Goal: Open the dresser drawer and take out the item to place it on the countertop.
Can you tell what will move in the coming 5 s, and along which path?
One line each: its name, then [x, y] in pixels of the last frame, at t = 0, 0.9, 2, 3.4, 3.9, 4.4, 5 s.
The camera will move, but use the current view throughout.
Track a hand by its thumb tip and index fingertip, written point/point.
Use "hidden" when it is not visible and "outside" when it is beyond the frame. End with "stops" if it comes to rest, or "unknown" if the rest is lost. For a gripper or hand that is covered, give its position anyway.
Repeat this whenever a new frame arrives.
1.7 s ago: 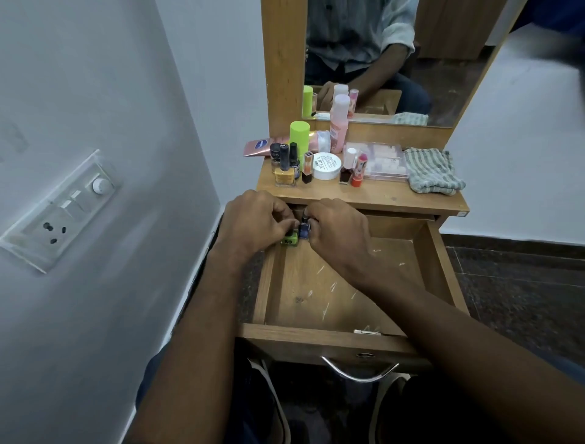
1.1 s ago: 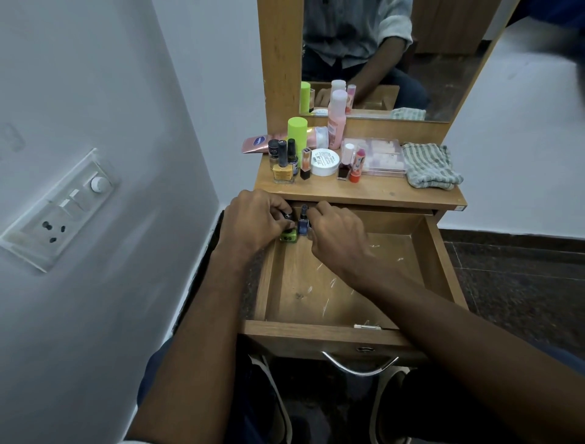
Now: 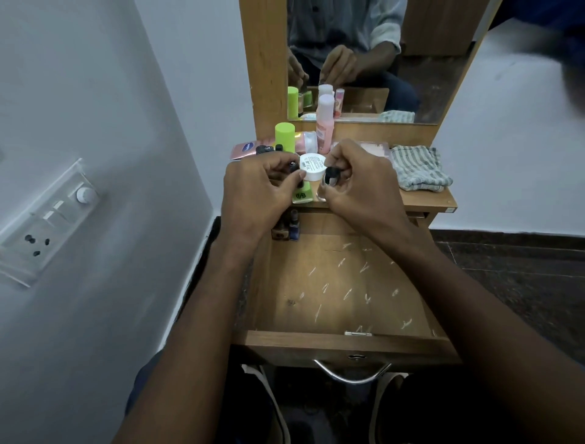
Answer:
copper nail polish bottle: [330, 180] [314, 174] stops
beige nail polish bottle: [281, 230] [281, 230] [279, 227] [344, 177] [337, 175] stops
small blue spray bottle: [294, 227] [294, 227] [293, 227] [368, 180] [364, 170] stops
left hand: [301, 171]/[297, 155] [294, 185]/[289, 139] [279, 225]/[276, 208] [345, 164]/[341, 154] [334, 162]/[334, 149] [333, 176]/[330, 137] [334, 176]/[328, 144]
right hand: [322, 190]/[329, 168] [316, 181]/[311, 157] [292, 233]/[301, 216] [360, 183]/[370, 172] [364, 180]/[367, 161] [362, 179]/[366, 159] [362, 188]/[373, 167]

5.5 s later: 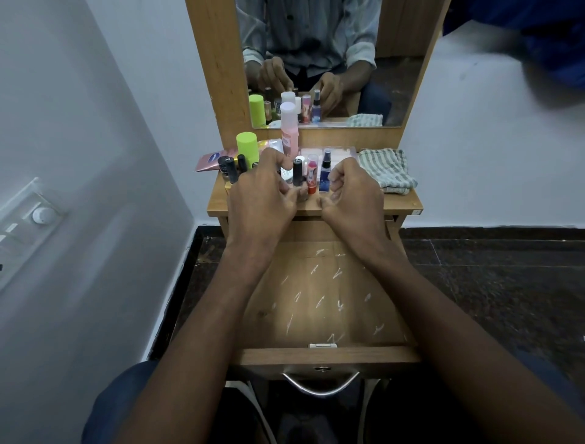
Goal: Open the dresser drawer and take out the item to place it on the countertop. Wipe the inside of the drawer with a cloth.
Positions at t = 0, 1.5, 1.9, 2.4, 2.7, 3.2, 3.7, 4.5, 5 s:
green checked cloth: [388, 169] [325, 243] [322, 231] [289, 256] [262, 257] [299, 250] [341, 249] [345, 257] [327, 268]
left hand: [302, 187]/[286, 164] [321, 228]/[310, 222] [263, 245]/[259, 245] [255, 237]/[254, 245] [245, 236]/[249, 239] [257, 242]/[255, 242] [253, 252]/[258, 246] [260, 254]/[261, 253] [261, 250]/[260, 251]
right hand: [318, 200]/[330, 182] [337, 240]/[339, 221] [318, 233]/[322, 223] [300, 266]/[301, 261] [275, 267]/[266, 251] [306, 249]/[304, 245] [351, 244]/[347, 242] [352, 263]/[345, 255] [338, 277]/[321, 265]

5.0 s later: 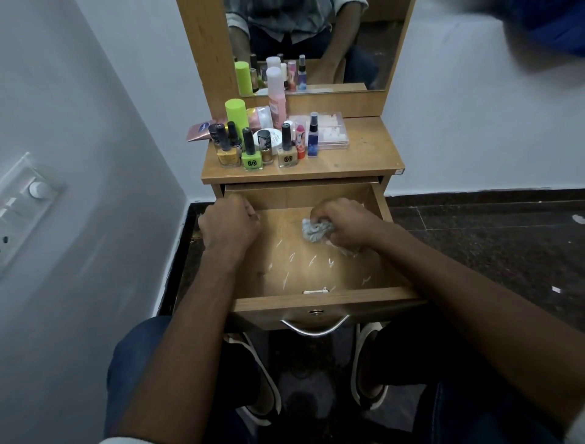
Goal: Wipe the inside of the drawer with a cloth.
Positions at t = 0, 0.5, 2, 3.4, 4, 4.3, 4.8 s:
green checked cloth: [318, 231] [304, 217] [258, 237] [273, 250] [302, 238] [309, 247] [327, 240]
left hand: [255, 214]/[254, 215] [252, 214]/[253, 216] [214, 200]/[230, 210] [237, 201]/[231, 206] [262, 209]/[256, 217] [276, 207]/[270, 214] [291, 216]/[285, 220]
right hand: [329, 236]/[312, 226] [312, 224]/[301, 212] [261, 238]/[250, 231] [274, 253]/[265, 243] [305, 245]/[298, 232] [314, 252]/[305, 242] [334, 243]/[326, 238]

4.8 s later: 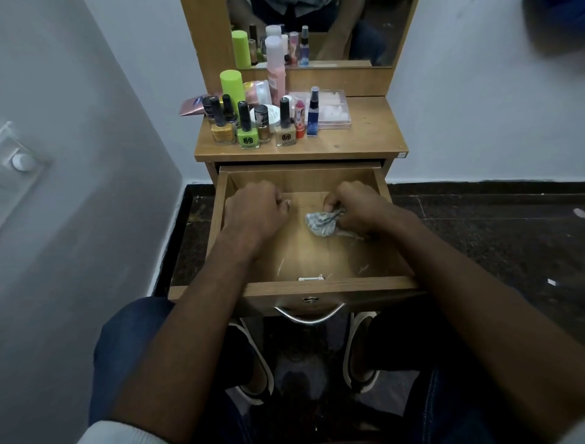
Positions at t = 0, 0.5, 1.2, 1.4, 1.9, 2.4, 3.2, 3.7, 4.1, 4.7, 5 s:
green checked cloth: [324, 224] [336, 229] [341, 265] [335, 269] [323, 261] [293, 260] [258, 265] [243, 268] [348, 267] [350, 267] [346, 229]
left hand: [287, 198]/[281, 203] [291, 198]/[284, 203] [289, 201]/[282, 207] [287, 201]/[279, 207] [289, 201]/[282, 209] [278, 190]/[274, 201] [222, 160]/[232, 183] [231, 198]/[236, 197] [234, 199]/[239, 197] stops
right hand: [331, 227]/[324, 222] [344, 233]/[333, 227] [354, 257]/[346, 257] [346, 262]/[340, 263] [322, 263]/[313, 253] [285, 255]/[279, 250] [251, 260]/[249, 254] [251, 267]/[244, 268] [360, 268]/[347, 255] [368, 265]/[360, 261] [354, 213]/[350, 213]

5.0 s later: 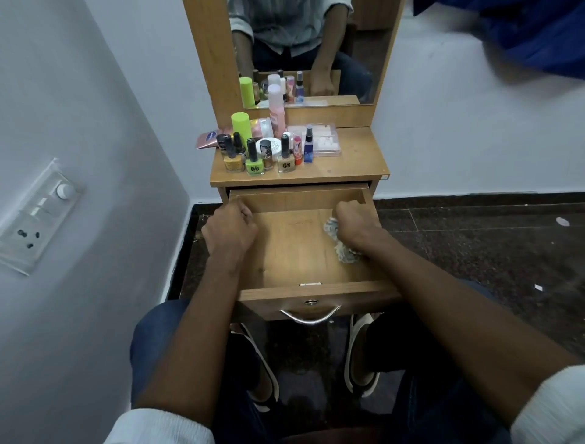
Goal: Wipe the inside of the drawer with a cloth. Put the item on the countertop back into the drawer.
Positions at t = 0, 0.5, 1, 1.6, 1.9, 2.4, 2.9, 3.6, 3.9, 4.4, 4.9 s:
green checked cloth: [340, 241] [267, 256] [301, 275] [327, 269] [328, 259] [307, 243] [334, 207] [360, 149] [355, 137] stops
left hand: [243, 218]/[250, 217] [234, 195]/[237, 207] [237, 208]/[240, 208] [299, 239]/[295, 240] [302, 230]/[296, 247] [298, 225]/[300, 234] [312, 195]/[307, 205] [339, 169]/[343, 159] [341, 163]/[344, 152] [321, 166]/[325, 168] [247, 162]/[251, 159]
right hand: [347, 228]/[343, 227] [262, 252]/[250, 240] [305, 277]/[286, 275] [341, 273]/[327, 267] [332, 255]/[321, 250] [315, 230]/[316, 225] [340, 210]/[338, 201] [368, 156]/[373, 156] [361, 147]/[369, 142] [335, 147]/[348, 130] [270, 153]/[281, 137]

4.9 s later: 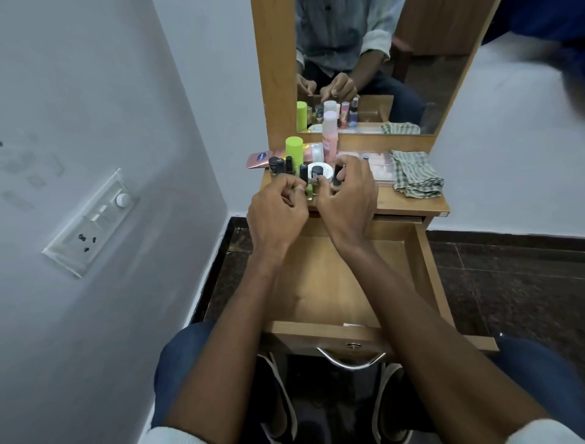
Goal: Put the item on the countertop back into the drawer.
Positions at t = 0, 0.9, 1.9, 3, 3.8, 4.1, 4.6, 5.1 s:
green nail polish bottle: [306, 183] [306, 183] [306, 183] [300, 187] [288, 240] [288, 238] [289, 236] [284, 239]
beige nail polish bottle: [336, 179] [302, 231] [289, 229] [280, 231] stops
left hand: [299, 188]/[303, 185] [272, 233]/[279, 226] [281, 236]/[277, 240] [277, 213]/[282, 216] [276, 229]/[279, 224] [278, 230]/[275, 225] [276, 230]/[277, 225] [264, 208]/[267, 210]
right hand: [323, 180]/[335, 165] [293, 226]/[302, 226] [290, 232]/[296, 231] [295, 179]/[301, 172] [291, 253]/[290, 243] [300, 246]/[294, 245] [288, 247]/[295, 239] [276, 179]/[285, 170]

